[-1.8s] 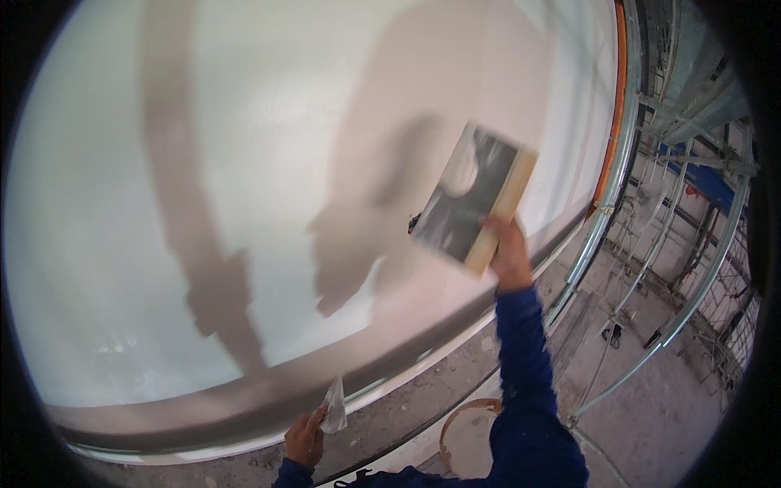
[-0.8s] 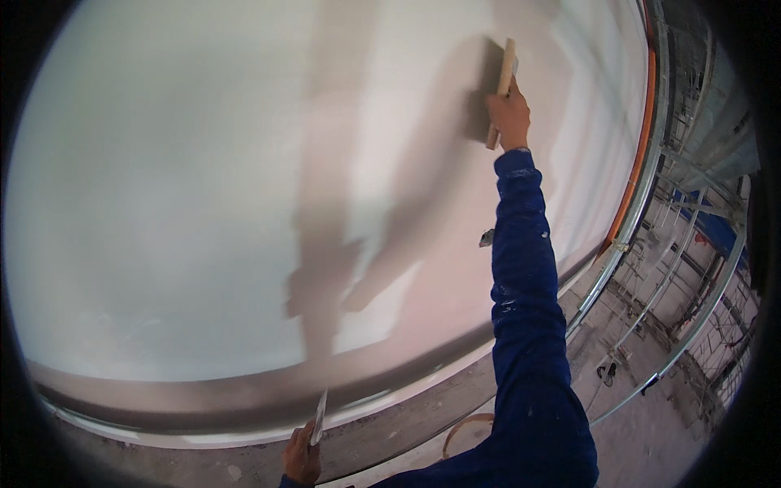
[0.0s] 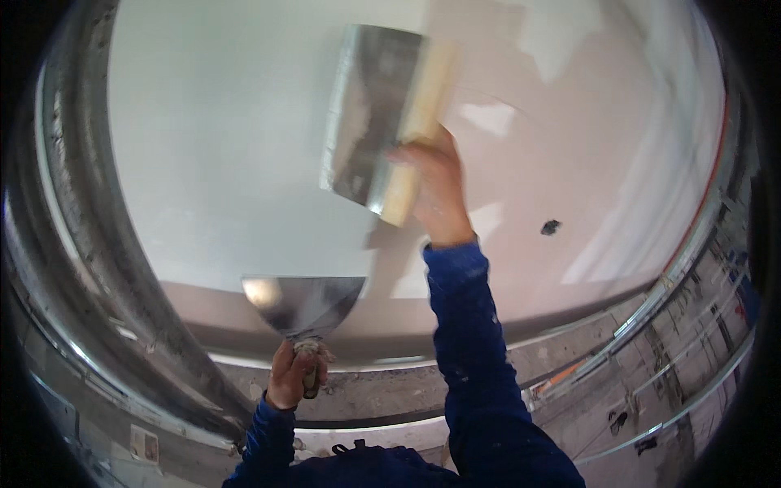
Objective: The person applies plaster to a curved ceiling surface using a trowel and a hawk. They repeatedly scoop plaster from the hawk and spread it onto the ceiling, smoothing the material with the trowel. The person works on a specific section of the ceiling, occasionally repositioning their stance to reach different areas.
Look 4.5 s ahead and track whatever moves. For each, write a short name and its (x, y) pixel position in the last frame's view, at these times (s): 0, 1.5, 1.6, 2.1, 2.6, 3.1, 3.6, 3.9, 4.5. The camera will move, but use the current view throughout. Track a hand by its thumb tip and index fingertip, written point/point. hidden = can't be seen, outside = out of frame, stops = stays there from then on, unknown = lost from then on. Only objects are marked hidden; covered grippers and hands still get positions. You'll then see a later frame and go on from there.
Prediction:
wide steel trowel with wooden grip: (386, 122) (607, 154) (593, 149) (453, 83) (399, 180) (474, 319) (573, 276) (629, 200) (590, 173)
putty knife with yellow-black handle: (305, 317) (370, 331) (362, 335) (324, 341) (330, 330) (402, 323) (443, 323) (434, 321) (371, 334)
left hand: (306, 352)/(317, 342) (364, 355)/(369, 351) (355, 358)/(362, 352) (310, 369)/(327, 359) (323, 370)/(335, 359) (402, 355)/(408, 347) (441, 339)/(438, 338) (428, 342)/(428, 336) (362, 355)/(367, 349)
right hand: (398, 143)/(396, 120) (603, 159)/(614, 139) (589, 155)/(604, 134) (428, 103)/(468, 64) (413, 224)/(411, 194) (475, 338)/(465, 309) (567, 306)/(572, 297) (627, 204)/(632, 193) (582, 179)/(600, 156)

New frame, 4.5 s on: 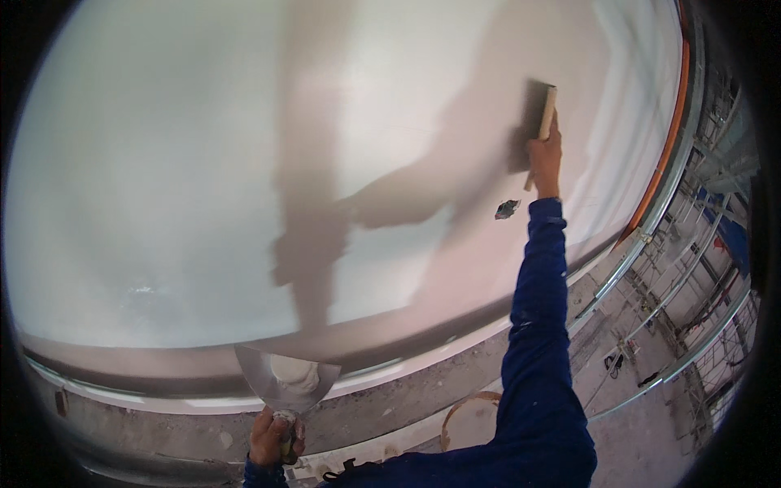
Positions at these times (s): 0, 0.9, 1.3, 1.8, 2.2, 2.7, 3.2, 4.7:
wide steel trowel with wooden grip: (543, 132) (213, 261) (330, 366) (459, 313) (597, 106) (500, 34) (239, 52) (595, 129)
putty knife with yellow-black handle: (288, 389) (228, 416) (254, 393) (271, 385) (276, 383) (267, 379) (264, 387) (362, 353)
left hand: (278, 419)/(290, 403) (223, 443)/(240, 430) (255, 434)/(267, 419) (268, 417)/(278, 400) (282, 414)/(288, 402) (267, 415)/(276, 399) (263, 421)/(274, 406) (359, 379)/(363, 369)
right hand: (533, 141)/(553, 109) (239, 304)/(227, 270) (332, 386)/(308, 361) (473, 333)/(480, 310) (587, 111)/(595, 92) (491, 46)/(521, 21) (222, 81)/(251, 14) (590, 138)/(599, 118)

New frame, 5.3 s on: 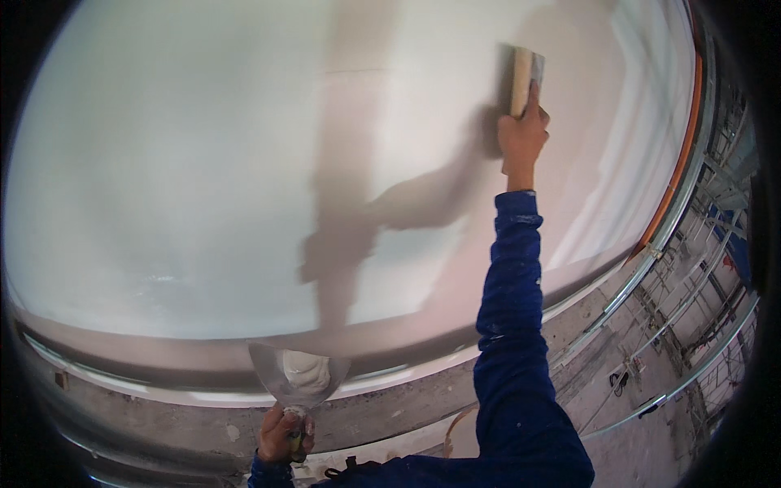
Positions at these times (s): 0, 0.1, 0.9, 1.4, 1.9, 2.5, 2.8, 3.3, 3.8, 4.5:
wide steel trowel with wooden grip: (524, 100) (473, 78) (376, 300) (431, 347) (424, 403) outside outside (398, 429) (404, 302) (397, 251)
putty knife with yellow-black handle: (299, 382) (281, 385) (264, 383) (302, 372) (335, 334) (347, 373) (363, 379) (326, 335) (372, 273) (301, 253)
left hand: (288, 413)/(301, 401) (272, 416)/(286, 404) (262, 422)/(276, 410) (300, 404)/(305, 397) (328, 394)/(332, 383) (353, 405)/(353, 391) (374, 409)/(367, 399) (352, 374)/(347, 366) (381, 287)/(371, 287) (312, 273)/(311, 272)
right hand: (506, 120)/(533, 85) (453, 111)/(486, 67) (385, 336)/(373, 305) (462, 367)/(441, 347) (441, 478)/(408, 466) (472, 487)/(438, 475) outside/(457, 483) (464, 436)/(431, 425) (456, 338)/(427, 330) (413, 259)/(399, 251)

